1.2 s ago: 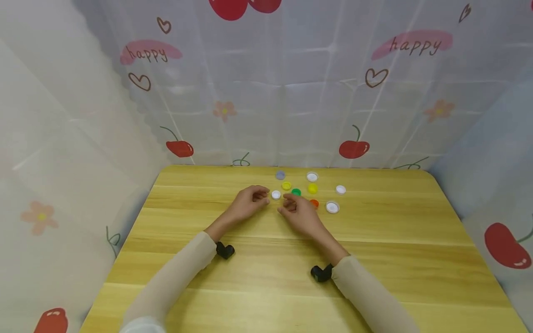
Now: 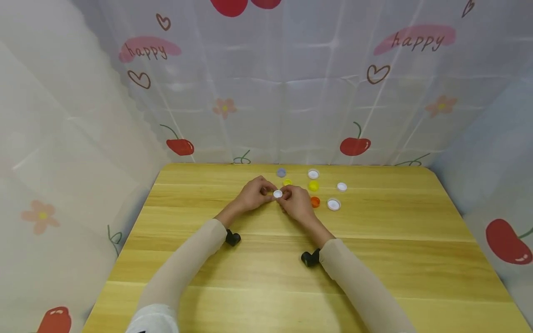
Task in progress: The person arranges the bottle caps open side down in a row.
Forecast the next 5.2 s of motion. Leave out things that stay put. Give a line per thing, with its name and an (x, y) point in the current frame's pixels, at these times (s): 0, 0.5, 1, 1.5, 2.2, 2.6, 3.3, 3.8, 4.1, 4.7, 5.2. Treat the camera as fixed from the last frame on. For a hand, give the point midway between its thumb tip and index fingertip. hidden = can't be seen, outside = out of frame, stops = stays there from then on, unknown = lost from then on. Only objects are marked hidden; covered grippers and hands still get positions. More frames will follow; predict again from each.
white bottle cap with printed top: (278, 194) (286, 203) (296, 221) (295, 224) (293, 223) (294, 228) (295, 226) (286, 230) (262, 237) (231, 233) (230, 234)
left hand: (279, 195) (285, 205) (296, 223) (291, 224) (290, 226) (290, 229) (293, 229) (284, 232) (262, 239) (231, 236) (231, 237)
right hand: (280, 195) (288, 205) (300, 225) (299, 228) (298, 220) (298, 228) (299, 229) (289, 233) (267, 239) (234, 235) (234, 236)

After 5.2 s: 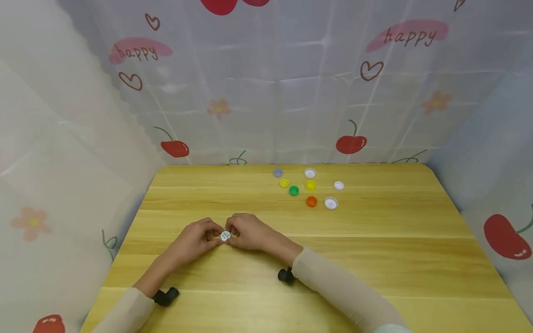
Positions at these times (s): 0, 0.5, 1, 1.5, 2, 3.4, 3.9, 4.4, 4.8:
orange bottle cap: (311, 201) (311, 201) (311, 201) (312, 201) (312, 201) (294, 220) (293, 224) stops
left hand: (226, 238) (233, 236) (291, 213) (311, 203) (312, 203) (292, 220) (290, 224) stops
right hand: (229, 238) (243, 230) (306, 207) (317, 202) (314, 202) (298, 223) stops

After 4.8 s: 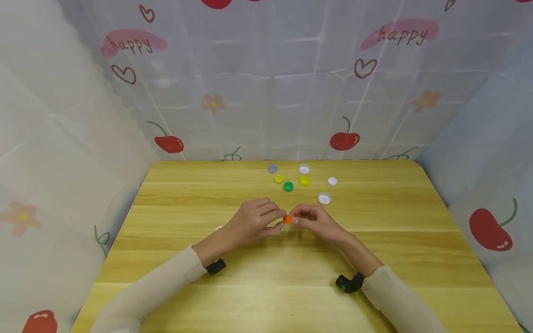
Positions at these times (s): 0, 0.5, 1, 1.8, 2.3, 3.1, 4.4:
orange bottle cap: (288, 220) (288, 221) (288, 218) (261, 227) (244, 232) stops
left hand: (286, 220) (284, 221) (287, 222) (260, 232) (245, 235) (242, 234) (287, 188)
right hand: (293, 220) (291, 221) (293, 221) (266, 231) (249, 234) (245, 232) (291, 189)

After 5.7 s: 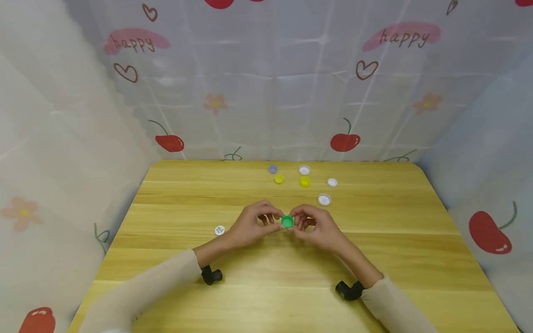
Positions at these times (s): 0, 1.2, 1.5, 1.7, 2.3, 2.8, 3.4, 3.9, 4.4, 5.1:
green bottle cap: (287, 222) (285, 230) (280, 227) (281, 230) (286, 229) (284, 227) (268, 228) (252, 227) (252, 232) (252, 233)
left hand: (287, 223) (281, 230) (277, 230) (278, 230) (284, 233) (284, 230) (269, 229) (254, 231) (254, 234) (261, 224)
right hand: (293, 224) (290, 233) (289, 230) (289, 231) (291, 231) (289, 231) (273, 231) (259, 231) (258, 235) (263, 223)

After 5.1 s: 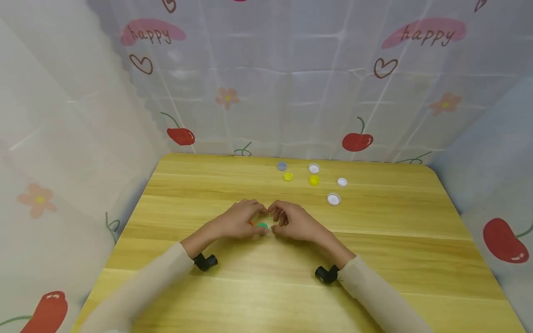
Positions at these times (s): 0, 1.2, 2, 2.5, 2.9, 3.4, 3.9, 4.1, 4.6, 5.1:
yellow bottle cap with printed top: (288, 177) (289, 178) (289, 193) (287, 217) (288, 216) (287, 219) (286, 215) (287, 219) (291, 218) (291, 217)
left hand: (270, 221) (289, 180) (289, 194) (287, 219) (284, 215) (284, 218) (283, 217) (284, 220) (288, 220) (289, 220)
right hand: (272, 220) (292, 180) (293, 195) (291, 220) (292, 219) (292, 220) (295, 215) (292, 219) stops

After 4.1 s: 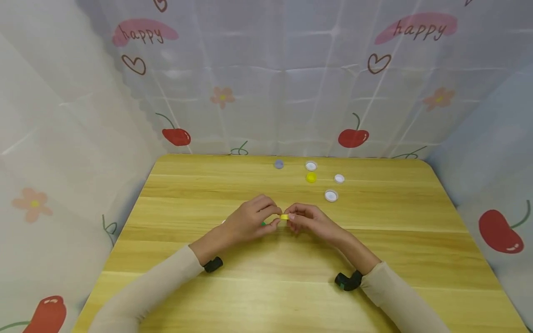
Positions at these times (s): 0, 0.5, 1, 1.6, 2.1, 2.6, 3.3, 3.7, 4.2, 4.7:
yellow bottle cap with printed top: (284, 216) (288, 215) (288, 214) (282, 223) (277, 228) stops
left hand: (282, 217) (285, 218) (286, 218) (281, 225) (278, 229) (278, 231) (277, 192) (274, 170) (278, 167) (279, 169)
right hand: (289, 217) (292, 216) (292, 217) (286, 227) (281, 231) (280, 231) (285, 194) (282, 176) (283, 168) (282, 171)

